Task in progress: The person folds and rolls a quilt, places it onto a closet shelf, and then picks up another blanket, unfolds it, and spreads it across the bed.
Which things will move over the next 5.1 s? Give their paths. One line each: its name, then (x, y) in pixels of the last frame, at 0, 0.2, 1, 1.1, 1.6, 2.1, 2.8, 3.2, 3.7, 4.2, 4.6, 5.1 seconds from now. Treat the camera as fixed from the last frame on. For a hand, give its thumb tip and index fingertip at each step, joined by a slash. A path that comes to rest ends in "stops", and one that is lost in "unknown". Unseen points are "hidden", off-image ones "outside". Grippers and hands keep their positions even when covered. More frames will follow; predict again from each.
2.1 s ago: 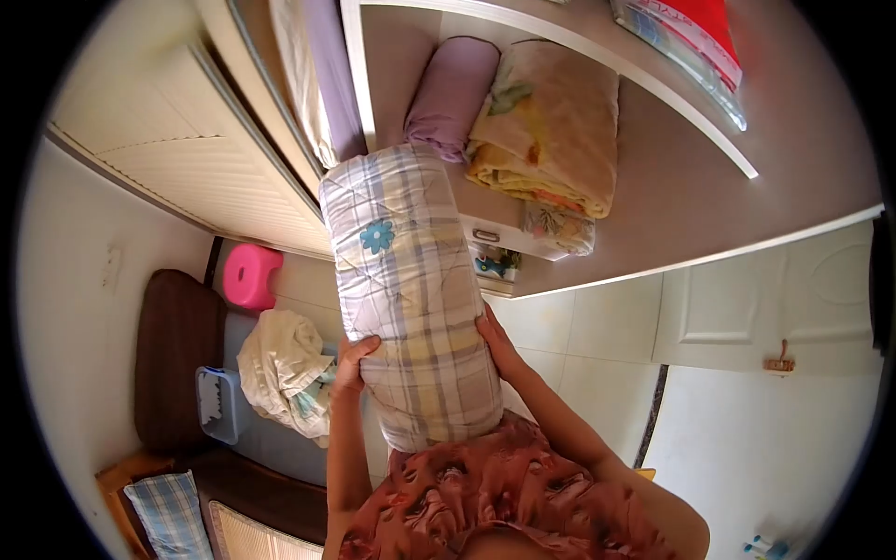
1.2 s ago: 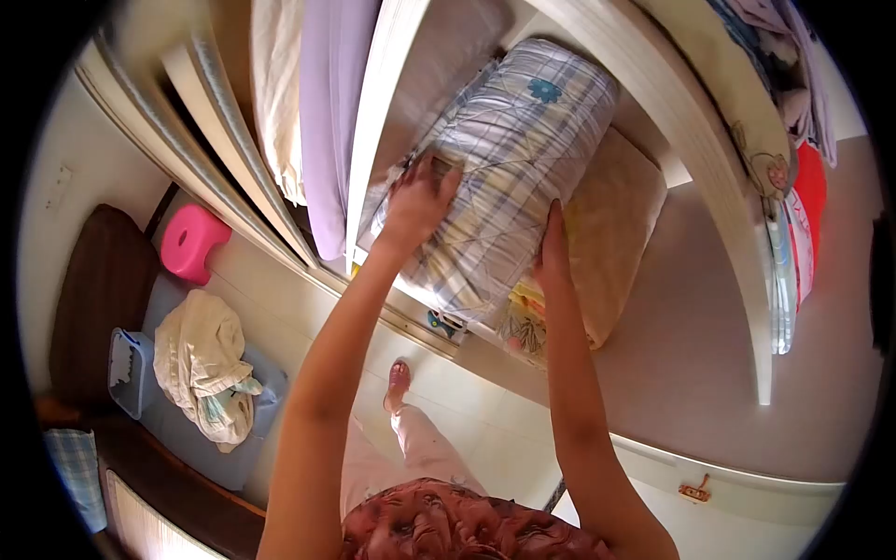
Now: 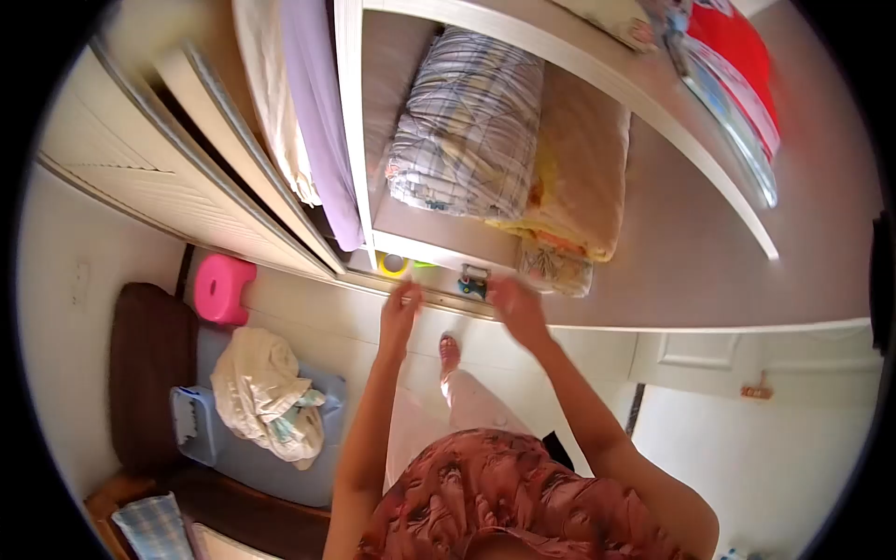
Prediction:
cream and mint green blanket: (266, 392) (266, 392) (266, 392) (266, 392) (266, 392) (266, 392) (296, 401) (323, 432) (285, 488) outside outside outside
left hand: (418, 293)/(410, 279) (378, 398)/(376, 388) (479, 537)/(467, 529) (487, 529)/(476, 522) (435, 540)/(429, 533) (367, 461)/(364, 455) (314, 407)/(314, 414) (353, 478)/(346, 470) outside outside outside outside
right hand: (491, 300)/(493, 283) (461, 411)/(455, 397) (505, 503)/(491, 504) (506, 488)/(494, 487) (461, 492)/(452, 488) (363, 442)/(361, 440) (379, 411)/(384, 411) (342, 378)/(350, 401) (237, 517)/(240, 521) unknown

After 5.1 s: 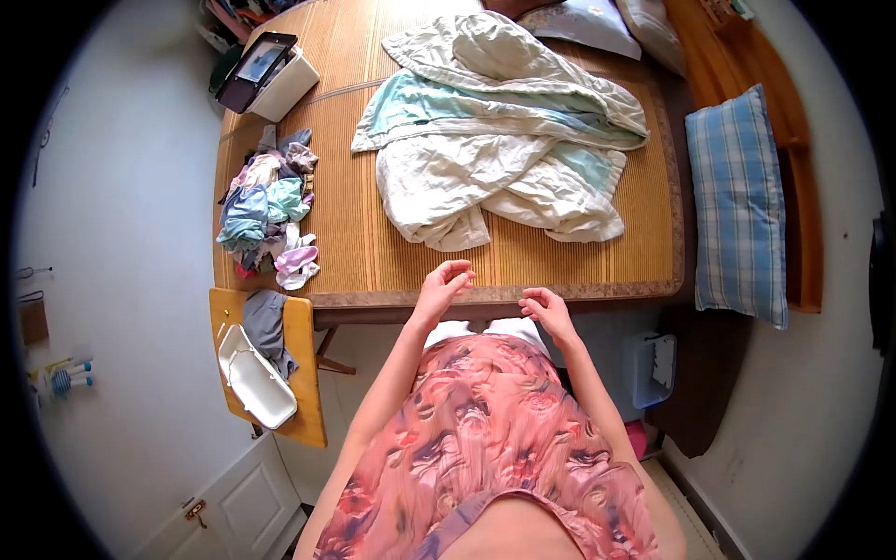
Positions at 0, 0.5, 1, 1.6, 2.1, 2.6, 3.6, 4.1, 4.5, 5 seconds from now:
cream and mint green blanket: (497, 133) (497, 133) (501, 135) (486, 125) (490, 178) (513, 206) (492, 219) (476, 192) (497, 203) (538, 201)
left hand: (467, 274)/(468, 265) (440, 229)/(442, 223) (446, 216)/(447, 213) (424, 182)/(405, 191) (432, 220)/(434, 209) (334, 274)/(324, 269) (403, 197)/(414, 186) (237, 209)/(250, 196) (325, 251)/(322, 250) (487, 141)/(507, 110)
right hand: (528, 302)/(524, 296) (470, 261)/(470, 257) (509, 151)/(517, 134) (494, 184)/(488, 187) (456, 220)/(458, 179) (685, 230)/(688, 230) (510, 210)/(525, 165) (697, 101)/(693, 91) (671, 244)/(675, 228) (747, 297)/(750, 282)

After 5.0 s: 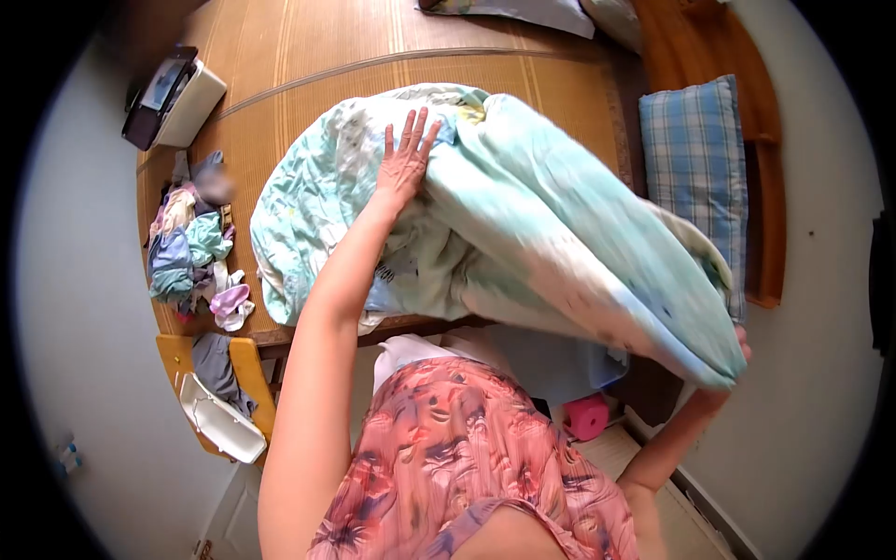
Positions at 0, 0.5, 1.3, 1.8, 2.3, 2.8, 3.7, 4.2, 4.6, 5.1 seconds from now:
cream and mint green blanket: (476, 217) (437, 266) (420, 292) (399, 298) (412, 288) (396, 126) (379, 151) (387, 168) (407, 206) (414, 311)
left hand: (413, 160)/(435, 122) (353, 347)/(347, 347) (381, 280)/(373, 265) (334, 250)/(343, 235) (313, 261)/(317, 253) (363, 186)/(341, 151) (313, 175)/(291, 155) (413, 355)/(439, 334) (389, 360)/(379, 325) (381, 360)/(387, 352)
right hand: (710, 340)/(714, 319) (598, 304)/(596, 289) (499, 333)/(483, 308) (483, 304)/(474, 272) (536, 265)/(528, 245) (504, 240)/(502, 224) (446, 321)/(444, 307) (435, 197)/(462, 178) (491, 338)/(480, 306) (440, 495)/(419, 481)

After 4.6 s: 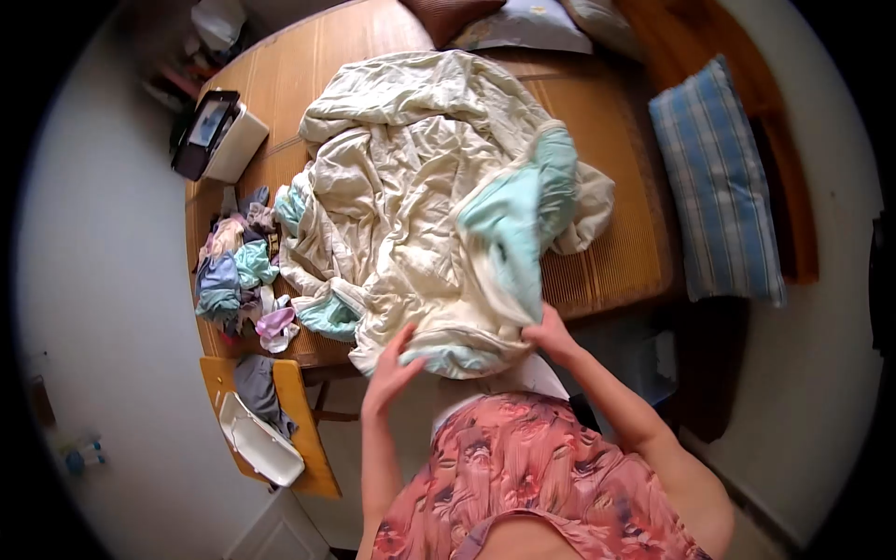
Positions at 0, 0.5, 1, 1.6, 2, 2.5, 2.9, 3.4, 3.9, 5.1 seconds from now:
cream and mint green blanket: (434, 210) (444, 302) (446, 408) (458, 433) (457, 465) (455, 452) (439, 473) (412, 443) (415, 495) (413, 529)
left hand: (422, 357)/(414, 326) (418, 367)/(425, 360) (435, 508)/(427, 488) outside outside outside (451, 525)/(450, 513) (473, 539)/(466, 532) (455, 540)/(444, 523) outside/(464, 554)
right hand: (523, 331)/(511, 302) (473, 504)/(451, 488) (488, 486)/(473, 463) (543, 430)/(540, 420) (550, 494)/(559, 473) (576, 428)/(567, 413) (464, 546)/(452, 531) (439, 472)/(442, 446) (478, 536)/(457, 544) (481, 555)/(478, 548)

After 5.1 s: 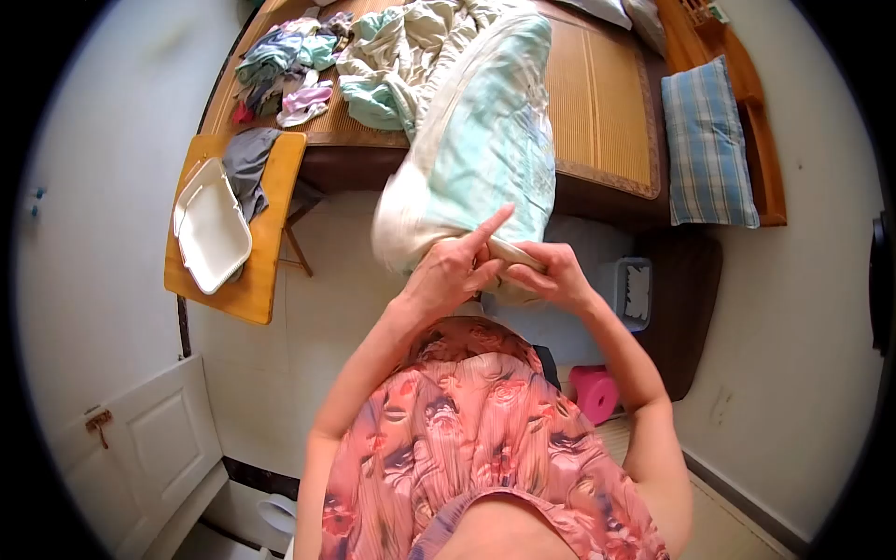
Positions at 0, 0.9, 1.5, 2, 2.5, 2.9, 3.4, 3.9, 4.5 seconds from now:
cream and mint green blanket: (462, 133) (450, 157) (463, 162) (464, 175) (486, 162) (482, 162) (485, 179) (560, 138) (561, 80)
left hand: (499, 268)/(508, 213) (521, 314)/(530, 311) (477, 243)/(481, 241) (444, 253)/(452, 247) (466, 315)/(477, 298) (475, 284)/(479, 253) (490, 274)/(492, 262) (522, 134)/(523, 135) (549, 110)/(549, 112)
right hand: (511, 268)/(509, 254) (505, 274)/(497, 279) (477, 313)/(476, 298) (509, 330)/(505, 311) (508, 301)/(496, 288) (501, 302)/(495, 276) (632, 333)/(653, 319) (679, 332)/(704, 322) (761, 286)/(762, 280)

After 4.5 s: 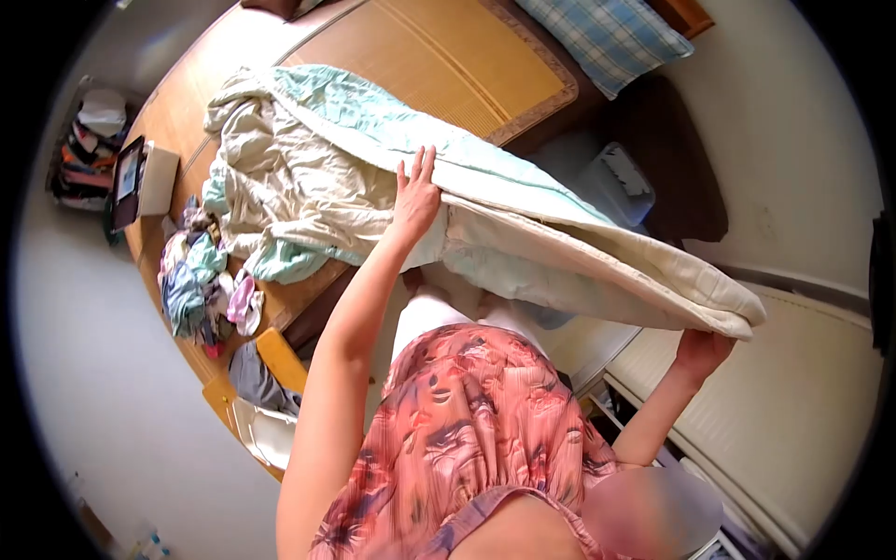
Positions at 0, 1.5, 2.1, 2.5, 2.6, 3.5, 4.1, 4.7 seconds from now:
cream and mint green blanket: (420, 189) (229, 177) (270, 133) (267, 122) (260, 111) (305, 177) (298, 169) (303, 186)
left hand: (431, 191)/(432, 188) (364, 152)/(363, 143) (327, 164)/(317, 134) (291, 149)/(293, 143) (289, 112)/(294, 105) (266, 293)/(256, 280) (355, 231)/(333, 208) (361, 239)/(356, 235)
right hand: (727, 322)/(732, 293) (363, 163)/(313, 119) (439, 73)/(432, 54) (480, 59)/(476, 41) (495, 57)/(494, 37) (494, 88)/(493, 75) outside outside

